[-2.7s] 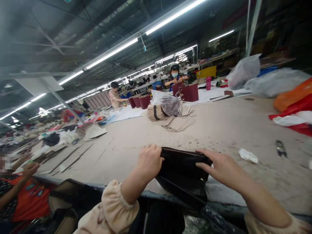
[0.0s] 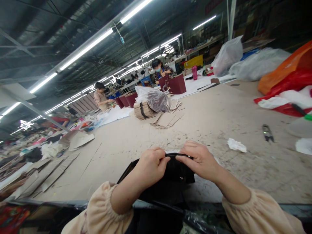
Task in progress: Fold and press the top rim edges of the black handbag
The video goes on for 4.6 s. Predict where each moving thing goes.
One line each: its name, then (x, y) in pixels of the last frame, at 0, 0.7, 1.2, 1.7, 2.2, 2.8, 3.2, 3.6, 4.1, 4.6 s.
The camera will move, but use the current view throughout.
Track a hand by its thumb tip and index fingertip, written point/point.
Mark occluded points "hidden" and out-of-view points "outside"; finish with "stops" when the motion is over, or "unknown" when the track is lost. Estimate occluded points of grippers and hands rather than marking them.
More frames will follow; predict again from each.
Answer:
black handbag: (163, 182) (163, 182) (165, 178) (165, 173) (164, 172) (162, 178) (159, 194) outside outside outside
left hand: (169, 158)/(164, 166) (168, 157)/(166, 164) (161, 159)/(159, 165) (157, 152)/(156, 158) (156, 150)/(154, 156) (153, 154)/(154, 157) (152, 161)/(153, 160) (174, 189)/(175, 183) (175, 187)/(176, 183) (164, 188)/(162, 182)
right hand: (178, 157)/(181, 161) (175, 159)/(172, 152) (176, 155)/(177, 159) (179, 151)/(181, 154) (175, 151)/(179, 154) (174, 160)/(172, 147) (162, 164)/(171, 168) (190, 201)/(200, 204) (183, 189)/(188, 185) (180, 182)/(189, 182)

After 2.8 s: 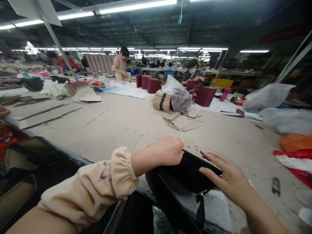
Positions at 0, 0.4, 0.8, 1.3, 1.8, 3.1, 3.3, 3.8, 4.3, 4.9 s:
black handbag: (181, 178) (174, 191) outside outside outside outside outside outside (185, 226) (189, 224)
left hand: (183, 152)/(178, 155) (181, 158)/(177, 157) (208, 199)/(203, 192) (207, 197)/(203, 192) (194, 191)/(188, 184) (197, 178)/(192, 174) (198, 178)/(192, 173) (198, 176)/(193, 172) (197, 178)/(189, 175) (188, 174)/(182, 173)
right hand: (203, 168)/(201, 155) (191, 167)/(196, 174) (226, 219)/(230, 226) (213, 203)/(212, 199) (210, 194)/(213, 197) (200, 188)/(215, 198) (202, 187)/(213, 198) (204, 185)/(213, 197) (202, 179)/(206, 187) (204, 181)/(207, 192)

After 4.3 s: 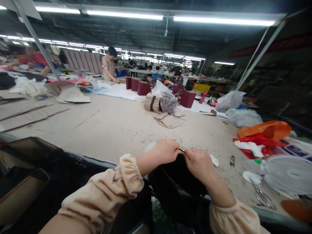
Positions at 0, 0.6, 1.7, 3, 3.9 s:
black handbag: (175, 181) (177, 179) (176, 179) (179, 179) (190, 185)
left hand: (180, 151)/(176, 152) (176, 151)/(172, 151) (174, 147)/(172, 149) (175, 147)/(172, 148) (179, 151)/(179, 147)

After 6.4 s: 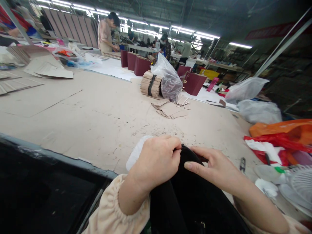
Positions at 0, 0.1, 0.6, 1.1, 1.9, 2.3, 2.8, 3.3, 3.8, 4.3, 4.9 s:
black handbag: (190, 200) (190, 200) (185, 199) (190, 199) (187, 193) (187, 194) (190, 199) (193, 208) (201, 212) (200, 205) (198, 199)
left hand: (176, 150)/(179, 153) (177, 151)/(177, 154) (176, 150)/(177, 154) (177, 150)/(177, 152) (173, 149)/(173, 154) (174, 152)/(177, 144) (167, 153)/(174, 135) (185, 156)/(183, 149) (191, 155)/(193, 157) (187, 145)/(187, 149) (187, 146)/(186, 150)
right hand: (187, 164)/(181, 156) (189, 163)/(181, 150) (185, 152)/(180, 154) (198, 161)/(202, 169) (182, 151)/(173, 145) (182, 149)/(176, 149) (188, 149)/(190, 157) (196, 151)/(193, 155) (201, 153)/(196, 156) (196, 151)/(191, 147) (198, 148)/(194, 150)

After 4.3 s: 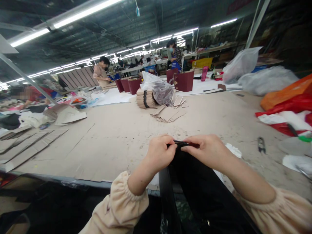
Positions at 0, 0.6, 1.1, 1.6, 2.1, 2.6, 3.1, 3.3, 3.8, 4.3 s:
black handbag: (196, 195) (193, 190) (192, 189) (191, 188) (192, 189) (190, 186) (190, 177) (190, 176) (181, 174) (173, 169)
left hand: (175, 145)/(176, 149) (175, 146)/(175, 149) (171, 146)/(170, 149) (174, 146)/(180, 144) (175, 148)/(176, 147) (174, 142)/(173, 145) (174, 138)/(175, 142) (175, 138)/(175, 143) (167, 141)/(168, 146) (161, 138)/(163, 142)
right hand: (185, 148)/(181, 145) (186, 145)/(185, 148) (185, 144)/(185, 147) (186, 144)/(184, 146) (186, 144)/(185, 146) (185, 144)/(183, 146) (186, 144)/(185, 144) (186, 143)/(185, 145) (180, 144)/(175, 143) (171, 140)/(171, 140)

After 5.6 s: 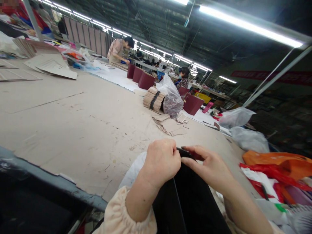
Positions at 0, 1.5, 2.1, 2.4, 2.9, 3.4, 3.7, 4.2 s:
black handbag: (185, 203) (189, 204) (187, 203) (186, 202) (185, 205) (197, 211) (200, 210) (200, 206)
left hand: (173, 151)/(174, 156) (175, 152)/(175, 158) (174, 153)/(175, 159) (179, 155)/(178, 157) (180, 156)/(186, 158) (190, 156)/(193, 157) (194, 156)/(198, 157) (196, 155)/(196, 159)
right hand: (183, 158)/(182, 150) (195, 156)/(190, 160) (194, 155)/(189, 160) (196, 159)/(189, 158) (202, 178)/(193, 161) (209, 182)/(197, 169) (215, 181)/(202, 168) (213, 179)/(201, 165)

